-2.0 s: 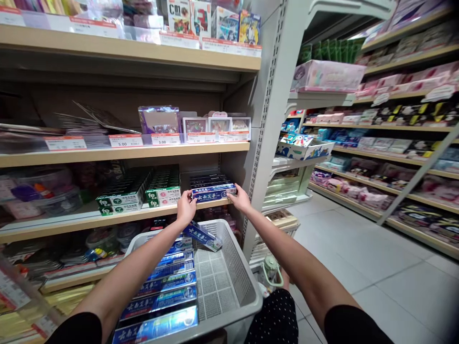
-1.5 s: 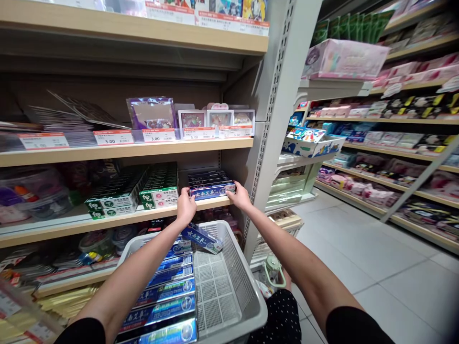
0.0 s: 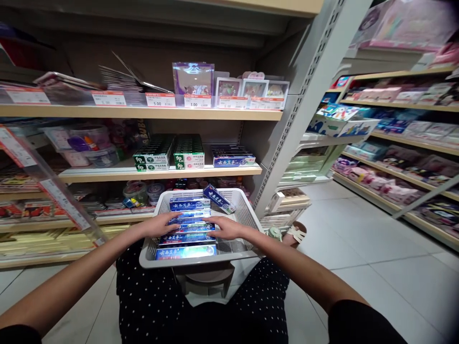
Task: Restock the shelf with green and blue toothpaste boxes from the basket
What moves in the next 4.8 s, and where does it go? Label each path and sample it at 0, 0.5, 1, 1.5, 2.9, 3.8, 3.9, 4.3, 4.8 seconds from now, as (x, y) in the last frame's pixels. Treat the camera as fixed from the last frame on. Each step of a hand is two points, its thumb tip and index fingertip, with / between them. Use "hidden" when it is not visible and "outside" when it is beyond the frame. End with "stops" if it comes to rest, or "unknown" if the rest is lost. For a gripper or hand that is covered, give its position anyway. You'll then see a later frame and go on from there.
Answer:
blue toothpaste box: (192, 226) (192, 226) (193, 227) (191, 226) (235, 164) (233, 160) stops
left hand: (179, 225)/(184, 214) (182, 240)/(184, 223) (183, 233)/(186, 220) (176, 230)/(184, 219) (218, 166)/(216, 160) (218, 160)/(215, 158) (218, 160)/(215, 157) (220, 166)/(217, 154) (185, 239)/(194, 230)
right hand: (210, 235)/(201, 219) (208, 232)/(199, 224) (207, 227)/(199, 219) (205, 223)/(204, 217) (246, 165)/(256, 158) (243, 159)/(251, 152) (243, 159)/(251, 152) (244, 164)/(258, 154) (213, 245)/(200, 226)

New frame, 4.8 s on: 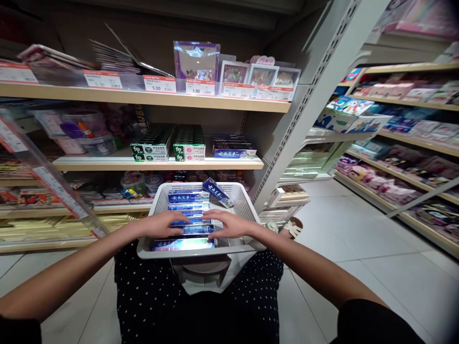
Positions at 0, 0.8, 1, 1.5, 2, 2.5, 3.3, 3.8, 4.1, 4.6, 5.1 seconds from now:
blue toothpaste box: (191, 227) (190, 218) (192, 211) (194, 209) (197, 209) (233, 167) (236, 156) (235, 153) stops
left hand: (183, 232)/(192, 223) (179, 222)/(188, 211) (184, 209)/(187, 197) (183, 209)/(174, 196) (180, 208)/(176, 196) (218, 168)/(212, 160) (220, 157)/(220, 149) (220, 153)/(219, 148) (220, 152)/(217, 148) (220, 161)/(219, 148) (171, 192)/(169, 184)
right hand: (211, 239)/(199, 220) (209, 222)/(200, 211) (209, 209)/(205, 200) (210, 208)/(215, 210) (213, 209)/(220, 207) (250, 168)/(256, 164) (250, 158)/(257, 149) (249, 154)/(254, 146) (248, 154)/(254, 146) (249, 158)/(263, 147) (227, 189)/(229, 188)

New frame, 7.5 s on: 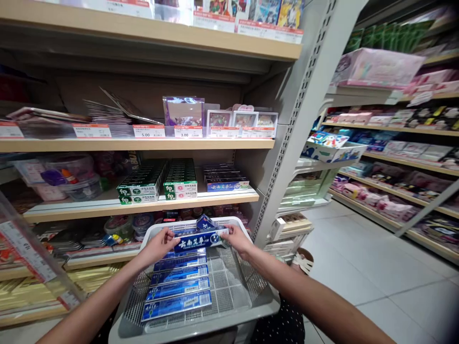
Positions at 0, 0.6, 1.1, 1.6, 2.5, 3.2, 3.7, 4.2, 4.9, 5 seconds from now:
blue toothpaste box: (200, 240) (231, 191) (228, 189) stops
blue toothpaste box: (207, 224) (207, 224) (207, 224) (207, 224) (207, 224) (206, 237) (195, 236) (194, 233) (197, 229) (199, 229)
blue toothpaste box: hidden hidden hidden hidden (186, 240) (186, 272) (188, 266) stops
left hand: (181, 238)/(174, 238) (214, 193)/(212, 188) (213, 190)/(211, 185) (212, 190)/(210, 184) (169, 244)/(171, 229) (177, 269)/(178, 265) (182, 238)/(180, 235) (175, 229)/(177, 229) (180, 241)/(177, 235) (181, 241)/(179, 233)
right hand: (220, 233)/(223, 226) (247, 191)/(252, 182) (244, 190)/(248, 179) (244, 190)/(251, 178) (200, 250)/(199, 241) (220, 247)/(221, 236) (214, 238)/(215, 227) (215, 230)/(215, 224) (222, 235)/(220, 224) (222, 234)/(221, 222)

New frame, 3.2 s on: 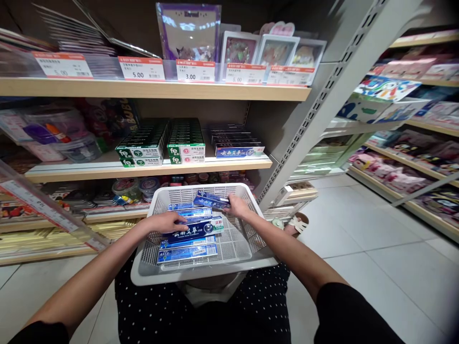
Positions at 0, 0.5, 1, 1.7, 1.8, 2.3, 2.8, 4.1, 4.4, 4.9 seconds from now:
blue toothpaste box: (213, 201) (203, 199) (203, 196) (206, 193) (207, 194) (208, 193) (210, 189) (244, 154) (244, 153) (241, 151)
left hand: (187, 228)/(187, 224) (190, 201)/(188, 198) (183, 193)/(184, 192) (189, 204)/(185, 198) (189, 203)/(187, 196) (185, 204)/(186, 200) (184, 199)/(190, 195) (228, 158)/(223, 147) (227, 158)/(223, 145) (225, 152)/(222, 146)
right hand: (226, 209)/(228, 200) (222, 202)/(223, 191) (223, 194)/(223, 189) (231, 199)/(229, 189) (231, 198)/(230, 187) (227, 200)/(230, 193) (227, 193)/(232, 180) (261, 156)/(269, 145) (258, 157)/(268, 143) (255, 151)/(261, 140)

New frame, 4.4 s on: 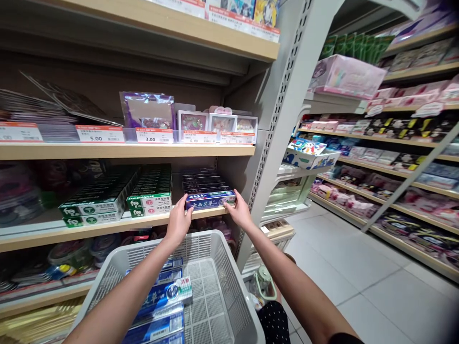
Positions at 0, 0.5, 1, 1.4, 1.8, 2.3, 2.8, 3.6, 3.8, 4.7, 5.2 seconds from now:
blue toothpaste box: (165, 294) (165, 294) (165, 294) (165, 294) (159, 295) (162, 289) (165, 285) (162, 279) (162, 279) (161, 267) (209, 202)
left hand: (193, 207)/(189, 194) (191, 200)/(189, 193) (192, 203)/(187, 190) (144, 262)/(150, 255) (129, 324)/(139, 292) (129, 309)/(130, 291) (130, 299)/(132, 284) (131, 287)/(133, 283) (131, 300)/(133, 283) (130, 281)/(133, 261) (188, 210)/(184, 202)
right hand: (225, 203)/(233, 189) (222, 197)/(227, 185) (222, 197)/(231, 183) (206, 240)/(208, 224) (179, 296)/(181, 278) (189, 292)/(187, 277) (187, 280)/(190, 265) (188, 264)/(187, 265) (187, 271)/(188, 265) (188, 263)/(191, 247) (232, 200)/(233, 192)

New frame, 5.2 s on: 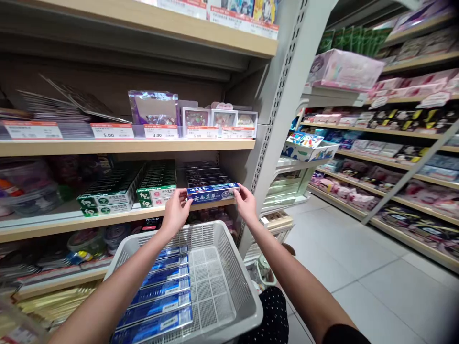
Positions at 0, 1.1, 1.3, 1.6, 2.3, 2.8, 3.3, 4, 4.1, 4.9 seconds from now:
blue toothpaste box: hidden hidden hidden (162, 262) (164, 264) (167, 252) (170, 249) (213, 181) (213, 181) (211, 175)
left hand: (193, 200)/(189, 193) (193, 205)/(187, 188) (182, 217)/(181, 201) (154, 237)/(157, 228) (147, 264)/(144, 257) unknown
right hand: (234, 191)/(235, 184) (230, 196)/(243, 182) (229, 201)/(241, 186) (206, 222)/(210, 207) (178, 263)/(177, 249) (188, 241)/(193, 240) (187, 243)/(193, 238) (227, 187)/(237, 172) (227, 187)/(236, 171) (222, 179)/(228, 166)

